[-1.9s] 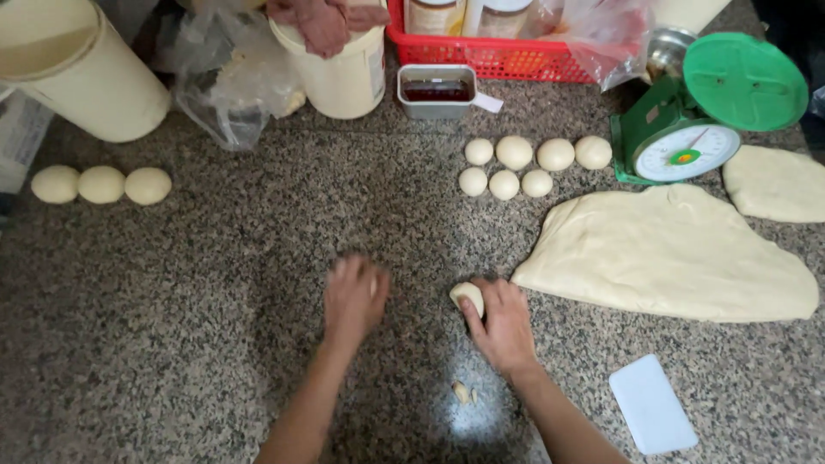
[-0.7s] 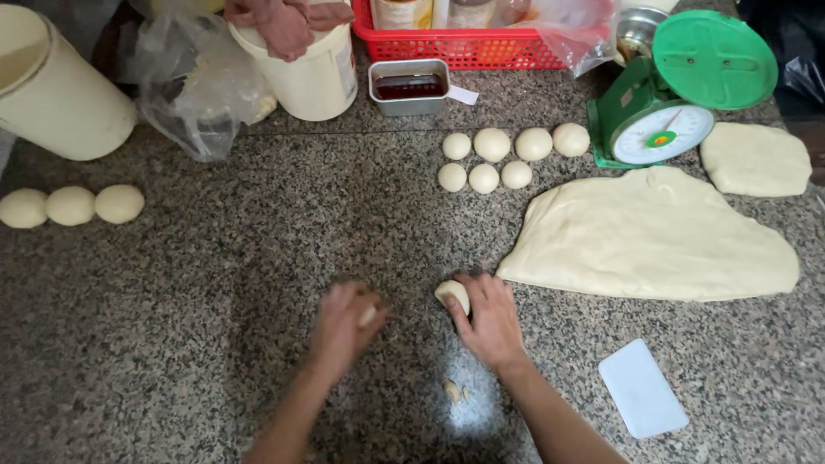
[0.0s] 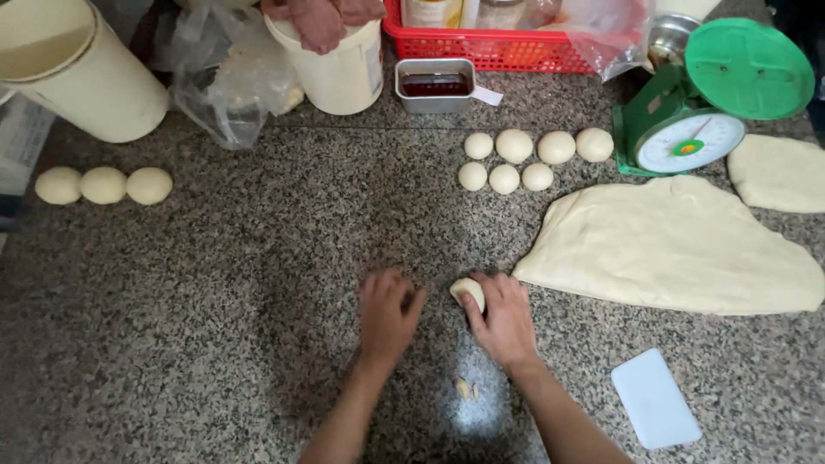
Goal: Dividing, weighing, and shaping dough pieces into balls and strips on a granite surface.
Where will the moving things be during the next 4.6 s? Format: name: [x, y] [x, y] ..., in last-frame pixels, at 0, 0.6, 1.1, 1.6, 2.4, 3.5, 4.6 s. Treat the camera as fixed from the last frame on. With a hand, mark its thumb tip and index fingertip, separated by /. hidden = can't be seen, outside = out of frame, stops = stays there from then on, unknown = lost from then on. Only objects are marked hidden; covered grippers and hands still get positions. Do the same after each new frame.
small dough ball: [369, 291] [373, 313] [368, 285] hidden hidden [378, 313] [445, 152]
left hand: [413, 287]/[403, 297] [393, 300]/[390, 299] [395, 279]/[384, 289] [411, 288]/[398, 300] [405, 290]/[392, 298] [390, 323]/[385, 281] [407, 296]/[400, 267]

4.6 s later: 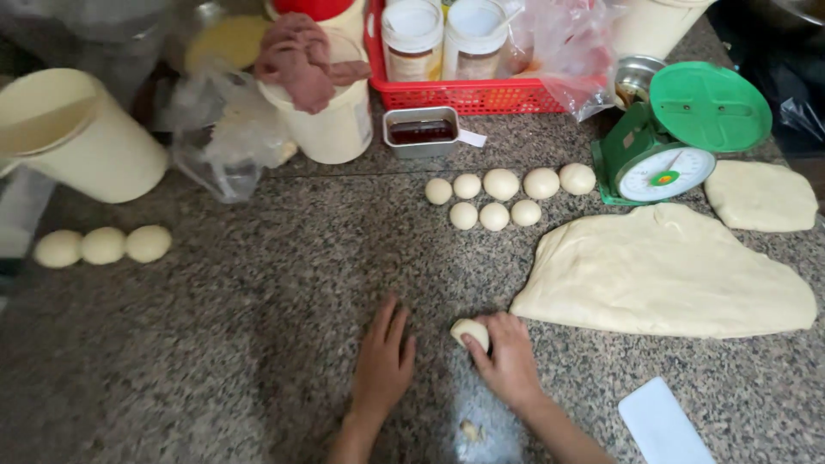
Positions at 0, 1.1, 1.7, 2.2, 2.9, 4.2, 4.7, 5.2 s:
small dough ball: [470, 335] hidden hidden [393, 349] hidden hidden [385, 364] [386, 357]
left hand: [413, 335]/[405, 305] [425, 325]/[419, 329] [425, 344]/[416, 349] [411, 330]/[401, 340] [430, 337]/[417, 350] [422, 352]/[410, 354] [403, 345]/[396, 350] [406, 350]/[397, 345]
right hand: [466, 336]/[474, 322] [468, 359]/[462, 326] [472, 356]/[467, 322] [469, 354]/[464, 323] [473, 352]/[467, 322] [467, 355]/[462, 325] stops

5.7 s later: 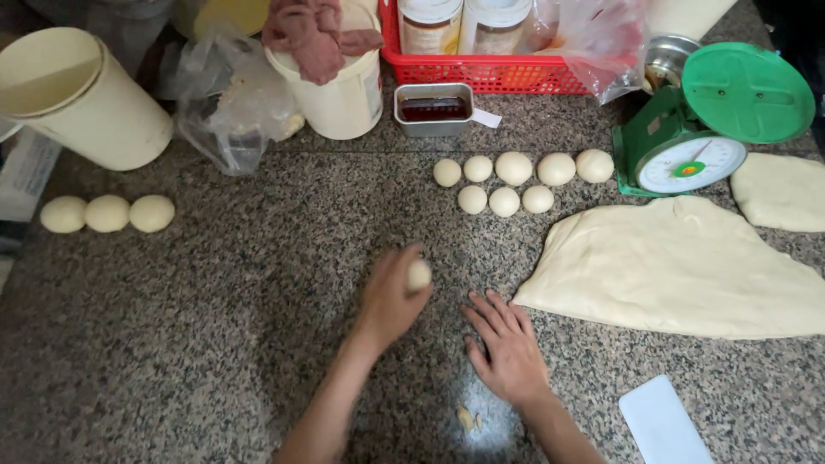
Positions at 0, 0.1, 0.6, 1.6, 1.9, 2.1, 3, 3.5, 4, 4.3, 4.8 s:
small dough ball: [416, 275] [436, 227] [446, 203] [474, 208] stops
white plastic dough scraper: [665, 424] [665, 424] [665, 424] [646, 403] [639, 409] [635, 410] [817, 318] [807, 315] [787, 318] [770, 322] [764, 315]
tiny dough scrap: [467, 419] [467, 419] [467, 419] [483, 408] [470, 403] [489, 410] stops
left hand: [424, 291]/[419, 248] [443, 244]/[438, 205] [452, 217]/[450, 181] [485, 404]/[460, 386] [464, 427]/[459, 392] [524, 426]/[518, 392] outside [823, 315]/outside [802, 323]/[811, 310] [787, 326]/[796, 315] [790, 312]/[794, 301]
right hand: [467, 339]/[466, 306] [468, 337]/[466, 304] [472, 334]/[469, 303] [638, 400]/[678, 369] [654, 430]/[687, 393] [658, 424]/[686, 389] [816, 359]/outside [817, 326]/outside [803, 325]/[824, 322] [823, 322]/outside [752, 334]/[782, 332]

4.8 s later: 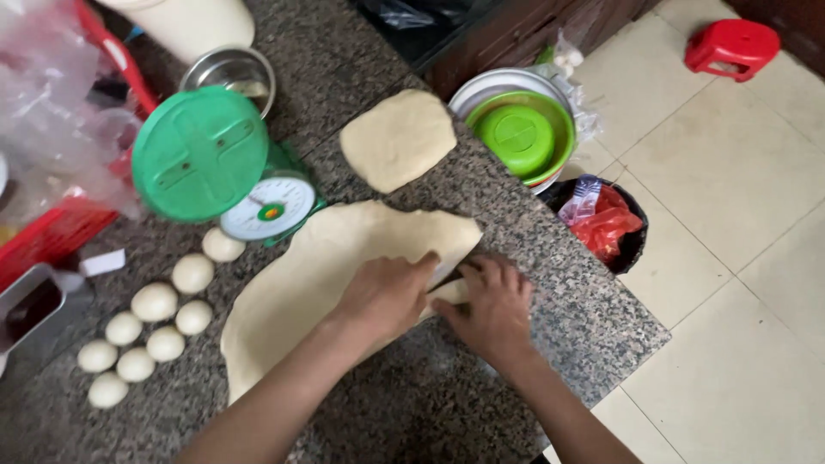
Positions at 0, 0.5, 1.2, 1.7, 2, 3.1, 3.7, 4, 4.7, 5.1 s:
white plastic dough scraper: [437, 272] [443, 293] [387, 320] [393, 334] [405, 325] [345, 358] [277, 366] [283, 389] [250, 441] [336, 439]
long dough strip: [436, 299] [442, 306] [403, 341] [410, 335] [412, 335] [411, 346] [394, 356] [383, 367] [389, 353] [391, 345]
left hand: [423, 282]/[434, 258] [422, 308]/[443, 278] [370, 319]/[389, 284] [372, 345]/[397, 317] [385, 332]/[411, 302] [327, 374]/[349, 343] [272, 375]/[274, 351] [261, 393]/[264, 385] [260, 429]/[258, 403] [338, 419]/[322, 403]
right hand: [435, 300]/[468, 269] [429, 312]/[454, 285] [399, 350]/[424, 312] [392, 344]/[418, 324] [396, 344]/[416, 325] [336, 372]/[359, 359] [322, 414]/[328, 370] [299, 427]/[299, 378] [392, 393]/[378, 349] [436, 325]/[422, 298]

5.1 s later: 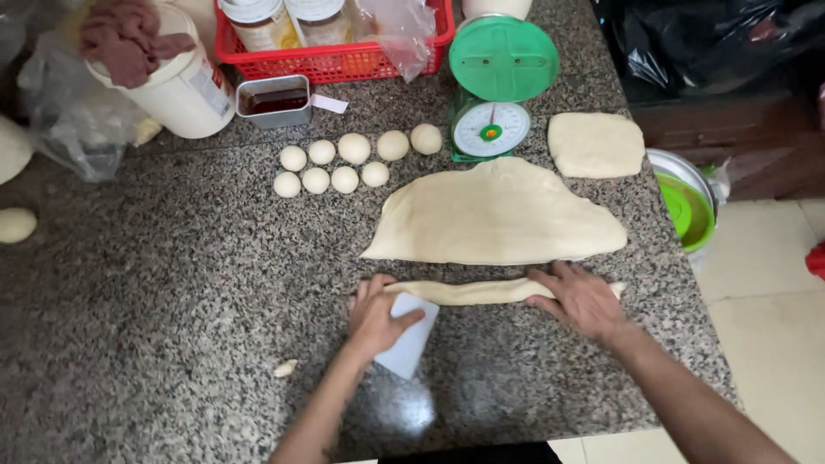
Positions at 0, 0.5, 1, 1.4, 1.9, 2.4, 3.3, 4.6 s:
white plastic dough scraper: [406, 334] [388, 333] [369, 325] [396, 283] [440, 265] [431, 264] [421, 273] [376, 316]
long dough strip: [487, 291] [524, 323] [555, 331] [542, 317] [542, 317] [542, 317] [542, 317] [554, 319]
left hand: [421, 318]/[406, 302] [415, 325]/[401, 318] [382, 329]/[370, 335] [405, 277]/[381, 268] [442, 256]/[424, 244] [433, 256]/[412, 246] [421, 264]/[398, 254] [378, 334]/[354, 318]
right hand: [536, 297]/[532, 271] [586, 315]/[583, 293] [444, 346]/[431, 306] [517, 195]/[520, 190] [519, 78]/[530, 41] [518, 51]/[530, 21] [529, 42]/[542, 25] [437, 304]/[426, 277]

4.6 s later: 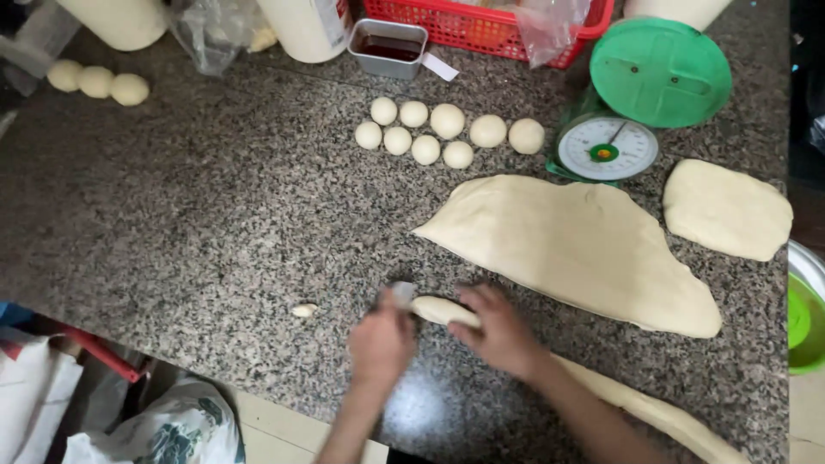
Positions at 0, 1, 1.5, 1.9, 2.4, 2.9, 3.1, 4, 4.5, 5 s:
white plastic dough scraper: [402, 298] [443, 312] [452, 282] [419, 330] [438, 299] [438, 310] [435, 312] [367, 340] [292, 303] [301, 299]
long dough strip: [586, 380] [579, 381] [586, 386] [599, 387] [599, 387] [601, 384] [597, 389] [583, 360] stops
small dough chunk: hidden [419, 307] [419, 307] [420, 306] [683, 108] [674, 111] [674, 111] [677, 96] [354, 296] [332, 327]
left hand: [398, 317]/[382, 291] [418, 338]/[422, 317] [432, 310]/[435, 289] [407, 361]/[404, 335] [429, 320]/[424, 303] [431, 335]/[425, 316] [440, 341]/[430, 318] [364, 363]/[348, 335] [304, 324]/[286, 306] [313, 316]/[295, 300]
right hand: [466, 311]/[465, 280] [449, 329]/[447, 312] [446, 329]/[443, 307] [426, 311]/[420, 284] [665, 128]/[695, 79] [476, 324]/[472, 292] [467, 345]/[467, 312] [653, 104]/[688, 96] [365, 292]/[364, 278] [340, 338]/[329, 308]

